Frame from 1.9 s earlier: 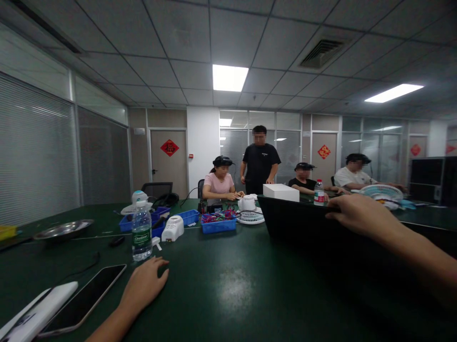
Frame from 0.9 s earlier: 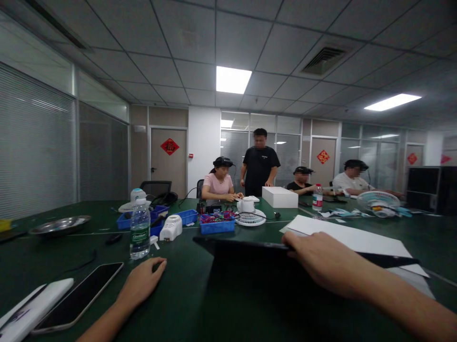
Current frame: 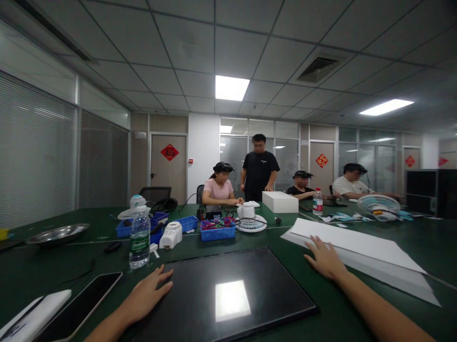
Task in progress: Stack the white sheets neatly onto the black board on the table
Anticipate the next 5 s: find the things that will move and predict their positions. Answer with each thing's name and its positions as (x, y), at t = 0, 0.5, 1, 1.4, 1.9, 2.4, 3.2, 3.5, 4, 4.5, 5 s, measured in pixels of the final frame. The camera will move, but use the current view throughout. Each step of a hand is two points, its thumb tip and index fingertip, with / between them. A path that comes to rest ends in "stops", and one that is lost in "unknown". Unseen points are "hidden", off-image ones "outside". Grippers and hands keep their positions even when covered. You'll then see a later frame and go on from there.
opaque white sheet: (357, 243) (348, 242) (342, 249) (333, 264) (228, 284) (225, 286) (225, 286) hidden hidden hidden hidden
translucent white sheet: (382, 273) (382, 273) (382, 273) (382, 273) (382, 273) (364, 257) (311, 270) (240, 282) (234, 284) (225, 285) (225, 285)
translucent white sheet: hidden hidden hidden hidden hidden hidden (363, 256) (363, 256) (363, 256) (364, 257) (327, 265)
right hand: (303, 255)/(305, 242) (318, 253)/(329, 240) (320, 255)/(320, 248) (284, 252)/(287, 250) (231, 340)/(241, 320) (297, 251)/(295, 240) (273, 266)/(271, 263) (241, 328)/(237, 309) outside/(225, 313) (306, 251)/(308, 240) unknown

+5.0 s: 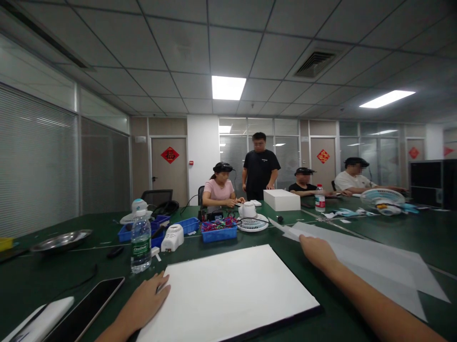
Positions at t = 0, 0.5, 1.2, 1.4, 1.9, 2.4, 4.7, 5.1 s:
black board: (278, 322) (278, 322) (278, 322) (278, 322) (278, 322) hidden (224, 294) (272, 281)
translucent white sheet: (324, 266) (240, 289) (221, 290) (221, 290) (221, 290) hidden hidden hidden
translucent white sheet: (393, 256) (393, 256) (364, 255) (364, 255) (312, 277) (240, 294) (216, 271) hidden
left hand: (169, 286)/(169, 276) (173, 281)/(172, 279) (172, 287)/(168, 275) (172, 285)/(168, 275) (171, 284)/(169, 275) (172, 286)/(168, 275) (170, 291)/(173, 273) (169, 286)/(172, 267)

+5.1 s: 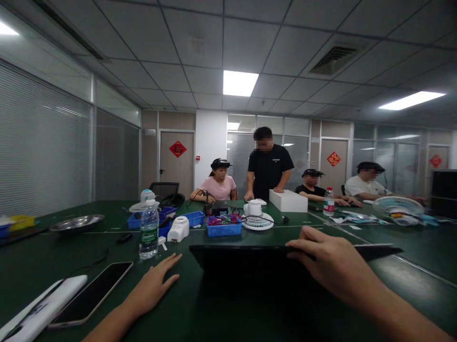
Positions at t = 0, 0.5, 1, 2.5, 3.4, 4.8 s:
black board: (286, 280) (359, 278) hidden (243, 320) stops
translucent white sheet: hidden hidden hidden (382, 277) (375, 277) (226, 285)
left hand: (177, 274)/(180, 256) (175, 274)/(180, 257) (175, 273)/(179, 257) (182, 276)/(182, 267) (179, 280)/(177, 267) (180, 278)/(182, 268)
right hand: (295, 251)/(288, 247) (357, 240)/(356, 236) unknown

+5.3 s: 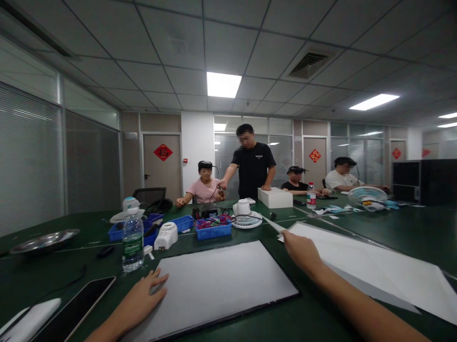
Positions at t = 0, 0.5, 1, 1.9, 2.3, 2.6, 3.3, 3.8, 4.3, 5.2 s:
translucent white sheet: hidden (362, 258) (362, 258) (362, 258) (362, 262) (338, 268) (259, 288) (234, 288) (222, 284) (160, 314)
translucent white sheet: (339, 266) (246, 275) (234, 282) (213, 285) (213, 285) (213, 285) hidden hidden hidden hidden
left hand: (165, 288)/(167, 274) (167, 286)/(168, 274) (170, 284)/(170, 271) (164, 290)/(169, 272) (164, 291)/(169, 273) (163, 291)/(169, 273) (167, 281)/(170, 273) (159, 296)/(168, 272) (166, 290)/(171, 270) (163, 289)/(170, 269)
right hand: (286, 240)/(285, 238) (241, 314)/(236, 301) (244, 327)/(229, 297) (259, 277)/(252, 265) (305, 252)/(310, 245) unknown

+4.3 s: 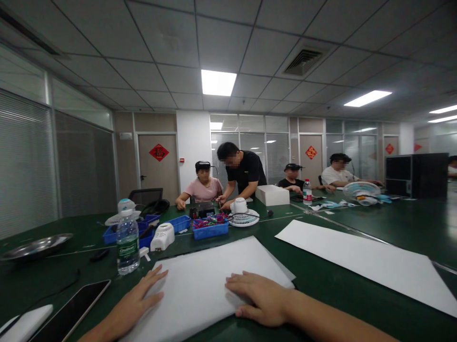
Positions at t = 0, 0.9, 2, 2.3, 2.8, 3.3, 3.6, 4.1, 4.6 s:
black board: hidden hidden hidden hidden hidden hidden hidden (206, 320) (207, 294)
opaque white sheet: (361, 256) (355, 260) (233, 278) (230, 281) (205, 292) (199, 291) (201, 290) (204, 285) (207, 270)
translucent white sheet: (214, 285) (151, 318) (151, 318) (151, 318) (151, 318) hidden hidden hidden hidden
left hand: (159, 292)/(165, 272) (157, 292)/(164, 271) (159, 282)/(160, 274) (160, 284)/(161, 275) (152, 293)/(160, 275) (148, 298)/(160, 277) (147, 299)/(159, 277) (141, 295)/(157, 276) (149, 301)/(159, 275)
right hand: (241, 322)/(225, 288) (288, 248)/(288, 241) (233, 309)/(228, 286) (234, 312)/(229, 290) (232, 333)/(216, 309) (229, 326)/(223, 297) (229, 327)/(225, 301) (233, 324)/(226, 323) (242, 296)/(232, 297)

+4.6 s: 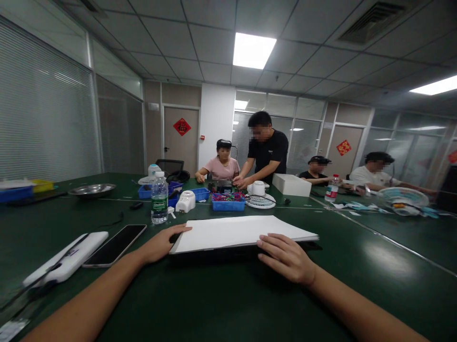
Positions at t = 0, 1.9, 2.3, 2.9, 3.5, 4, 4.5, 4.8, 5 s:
black board: (232, 252) hidden hidden (224, 252) (227, 279) stops
opaque white sheet: (236, 232) hidden (353, 236) (353, 236) (353, 236) (353, 236) (353, 236) (362, 241) (363, 241)
translucent white sheet: hidden hidden hidden (344, 247) (342, 254) (233, 257) (227, 248) stops
left hand: (183, 244)/(190, 227) (188, 242)/(191, 230) (190, 236)/(191, 230) (189, 241)/(191, 232) (189, 242)/(191, 233) (190, 238)/(191, 230) (188, 241)/(189, 234) stops

